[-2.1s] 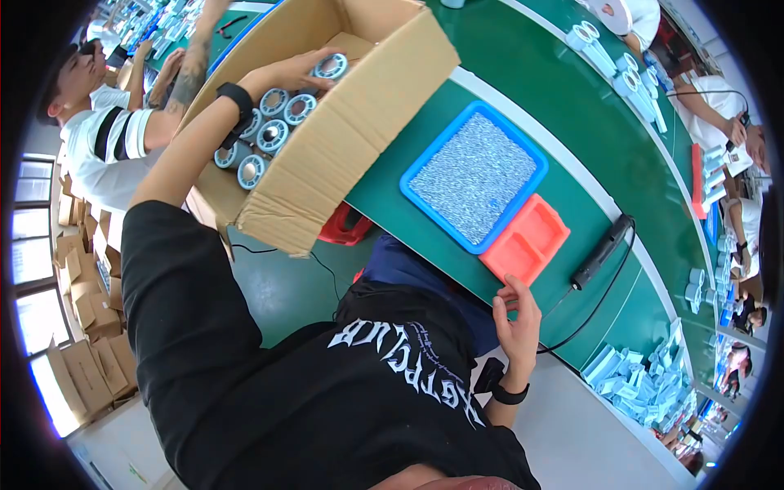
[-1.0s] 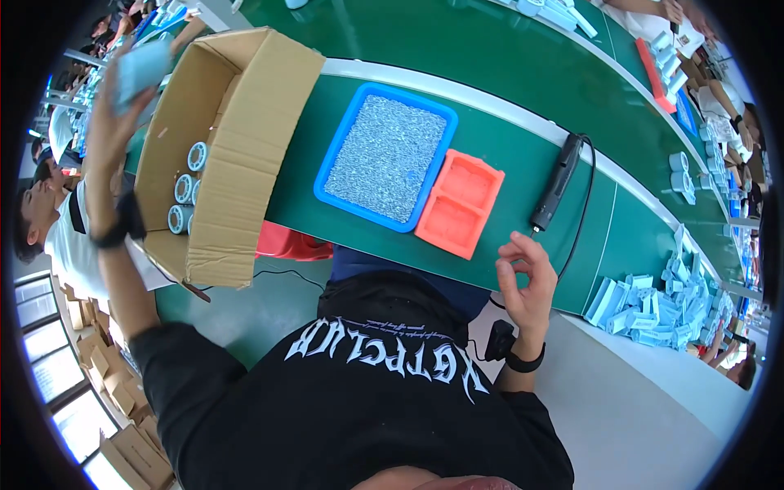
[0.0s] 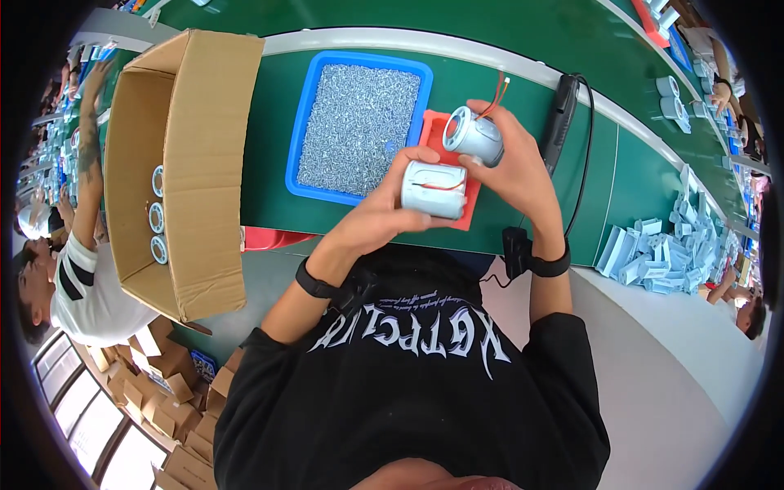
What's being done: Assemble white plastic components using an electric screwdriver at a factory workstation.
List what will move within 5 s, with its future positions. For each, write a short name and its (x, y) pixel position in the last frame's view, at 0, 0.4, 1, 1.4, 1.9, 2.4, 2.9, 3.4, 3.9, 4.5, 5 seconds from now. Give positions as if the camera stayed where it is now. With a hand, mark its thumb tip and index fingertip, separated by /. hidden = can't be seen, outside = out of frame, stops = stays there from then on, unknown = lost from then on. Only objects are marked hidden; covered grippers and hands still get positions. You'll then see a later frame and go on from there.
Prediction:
white cylindrical motor housing with wires: (474, 136) (451, 137) (445, 141) (457, 141) stops
long white plastic bracket: hidden hidden hidden hidden hidden hidden hidden hidden (599, 213) (570, 165) (553, 159)
long white plastic bracket: hidden hidden hidden hidden hidden hidden hidden hidden (585, 210) (544, 166) (495, 118)
long white plastic bracket: hidden hidden hidden hidden hidden (641, 200) (641, 200) (596, 170) (598, 155) stops
long white plastic bracket: hidden hidden hidden hidden hidden hidden (623, 205) (616, 174) stops
left hand: (436, 214)/(442, 174) (429, 223)/(442, 178) (425, 222)/(436, 182) (425, 212)/(434, 174) (430, 208)/(439, 169) (431, 212)/(439, 173) (429, 209)/(436, 170) (426, 211)/(432, 171) (418, 169)/(417, 114) (449, 158)/(452, 123) (456, 140)/(467, 136)
right hand: (464, 159)/(473, 108) (451, 165)/(450, 116) (454, 163)/(454, 126) (624, 149)/(652, 137) (621, 196)/(639, 207) (633, 212)/(652, 229) (616, 191)/(642, 199) (601, 185)/(624, 171) (576, 225)/(606, 210) (550, 175)/(579, 144) (578, 163)/(555, 117)

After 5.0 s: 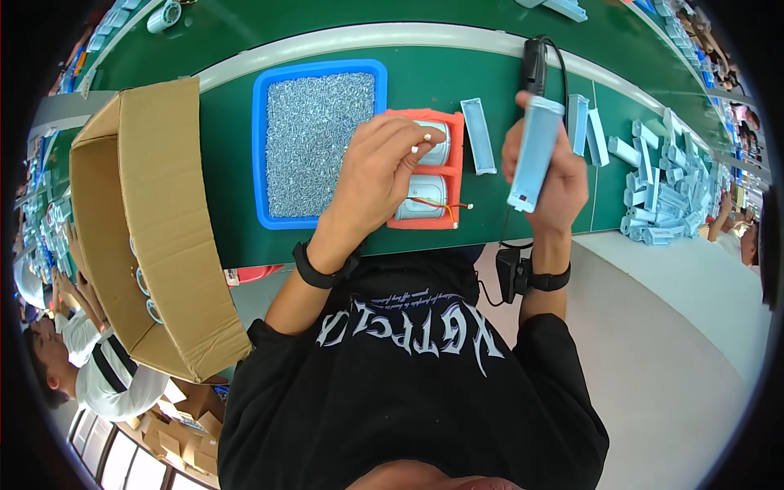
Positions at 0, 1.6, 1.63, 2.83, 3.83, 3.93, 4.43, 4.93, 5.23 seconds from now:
white cylindrical motor housing with wires: (430, 142) (414, 149) (411, 148) (418, 146) stops
white cylindrical motor housing with wires: (421, 197) (421, 197) (421, 197) (421, 197) (421, 197) (421, 197) (417, 200) (412, 204) (406, 208)
long white plastic bracket: (535, 154) (455, 149) (453, 147) (450, 137) (442, 133) stops
long white plastic bracket: (478, 136) (478, 136) (478, 136) hidden (511, 180) (507, 187) (477, 242) (446, 201) (429, 222)
left hand: (424, 143)/(434, 135) (425, 161)/(429, 130) (422, 159)/(423, 126) (421, 167)/(408, 131) (432, 201)/(448, 181) (433, 202)/(449, 184) (436, 211)/(444, 198) (425, 222)/(422, 180) (423, 224)/(415, 179)
right hand: (561, 146)/(528, 97) (454, 166)/(474, 104) (450, 165)/(462, 105) (454, 147)/(449, 114) (538, 188)/(508, 120) (524, 206)/(520, 130) (454, 244)/(521, 200) (438, 214)/(440, 184) (434, 221)/(429, 189)

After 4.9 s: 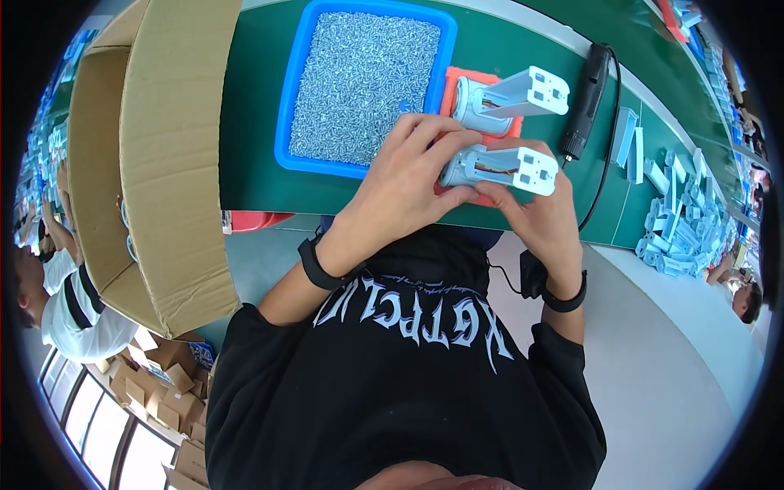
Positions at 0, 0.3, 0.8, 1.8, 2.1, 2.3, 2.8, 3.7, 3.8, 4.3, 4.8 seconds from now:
long white plastic bracket: (512, 168) (497, 185) (497, 199) (520, 191) stops
black electric screwdriver: (586, 102) (586, 102) (586, 102) (593, 101) (722, 210) (740, 344) (735, 355) (701, 328) (694, 328) (660, 332) (660, 320)
left hand: (466, 192)/(475, 145) (463, 194)/(468, 142) (459, 192)/(475, 148) (386, 144)/(386, 137) (373, 126)/(371, 125) (375, 124)/(373, 128) (460, 178)/(461, 175) (484, 186)/(484, 176) (481, 185)/(482, 174) (389, 144)/(394, 140) (428, 161)/(449, 152)
right hand: (483, 186)/(494, 154) (480, 193)/(485, 155) (502, 197)/(485, 164) (596, 102)/(603, 94) (753, 223)/(742, 169) unknown

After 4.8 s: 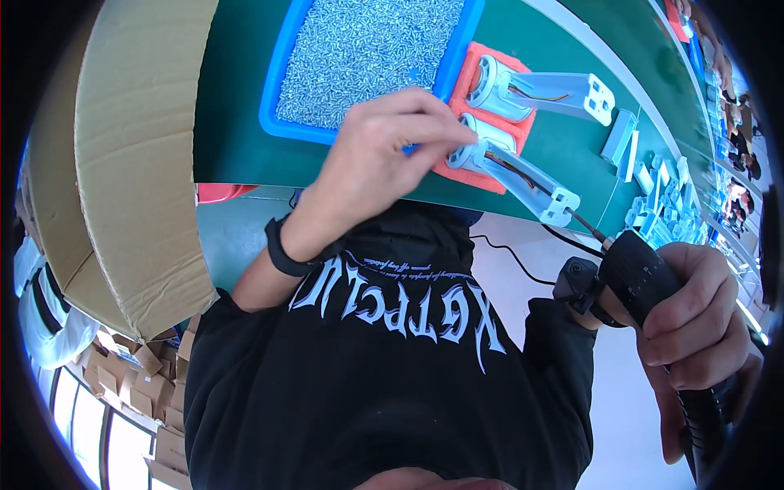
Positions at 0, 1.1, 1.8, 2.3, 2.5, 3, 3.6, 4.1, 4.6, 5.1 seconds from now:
black electric screwdriver: (668, 327) (692, 323) (696, 316) (687, 322) (678, 324) (673, 322) (669, 311) (675, 279) (699, 315) (683, 315)
left hand: (444, 140)/(470, 133) (476, 154)/(492, 149) (489, 163)/(499, 155) (488, 166)/(502, 155) (434, 124)/(444, 110) (397, 106)/(396, 103) (479, 147)/(491, 137) (474, 149)/(480, 135) (482, 170)/(495, 164) (426, 115)/(439, 100)
right hand: (647, 448)/(683, 408) (696, 413)/(708, 371) (704, 414)/(721, 371) (691, 421)/(709, 380) (678, 414)/(697, 381) (664, 409)/(687, 376) (665, 395)/(694, 379) (683, 396)/(710, 347) (710, 408)/(727, 371) (685, 414)/(703, 371)

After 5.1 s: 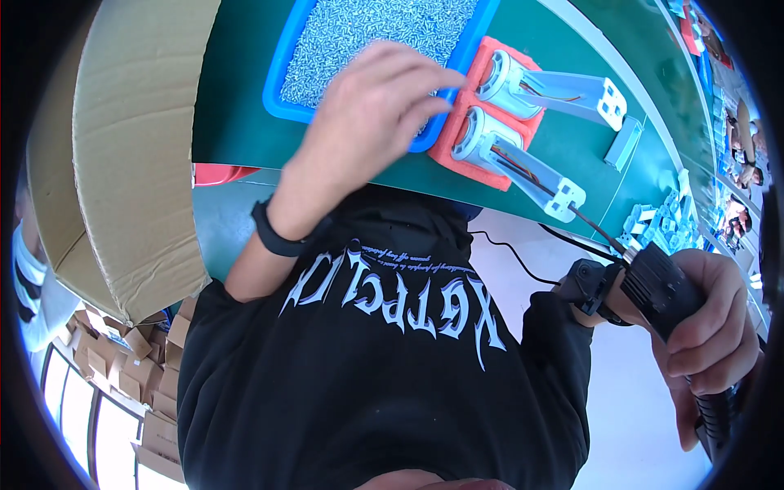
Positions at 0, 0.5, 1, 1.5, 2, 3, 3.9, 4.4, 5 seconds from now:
black electric screwdriver: (681, 326) (662, 334) (657, 322) (712, 369) (747, 315) (735, 279) (731, 262) (722, 256) (717, 230)
left hand: (433, 106)/(447, 91) (414, 88)/(415, 83) (433, 87)/(442, 82) (490, 137)/(506, 129) (540, 83)/(554, 76) (525, 100)/(552, 103) (411, 77)/(414, 74) (477, 71)/(481, 66) (505, 98)/(517, 90)
right hand: (677, 426)/(697, 384) (647, 441)/(686, 424) (660, 422)/(704, 412) (700, 447)/(716, 418) unknown

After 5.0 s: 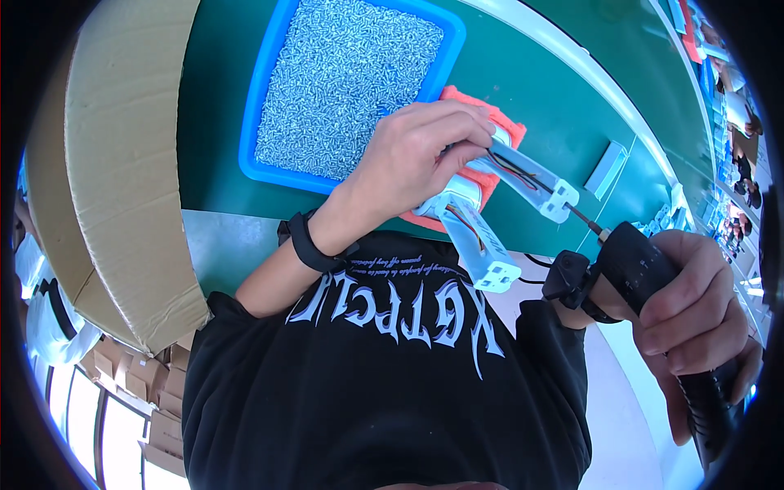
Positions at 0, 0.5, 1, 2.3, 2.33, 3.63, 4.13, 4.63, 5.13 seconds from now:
black electric screwdriver: (664, 320) (684, 338) (677, 326) (686, 293) (686, 294) (672, 334) (661, 340) (656, 333) (671, 337)
left hand: (473, 147)/(484, 140) (484, 153)/(493, 144) (437, 130)/(454, 112) (479, 138)/(486, 130) (478, 137)/(486, 128) (480, 167)/(507, 136) (475, 165)/(507, 138) (481, 167)/(501, 138) (484, 167)/(499, 137)
right hand: (649, 383)/(676, 368) (678, 449)/(717, 420) (663, 438)/(693, 390) (671, 428)/(715, 368) (672, 428)/(715, 370) (658, 440)/(689, 387) (642, 451)/(681, 438) (643, 459)/(685, 440) (660, 446)/(694, 422)

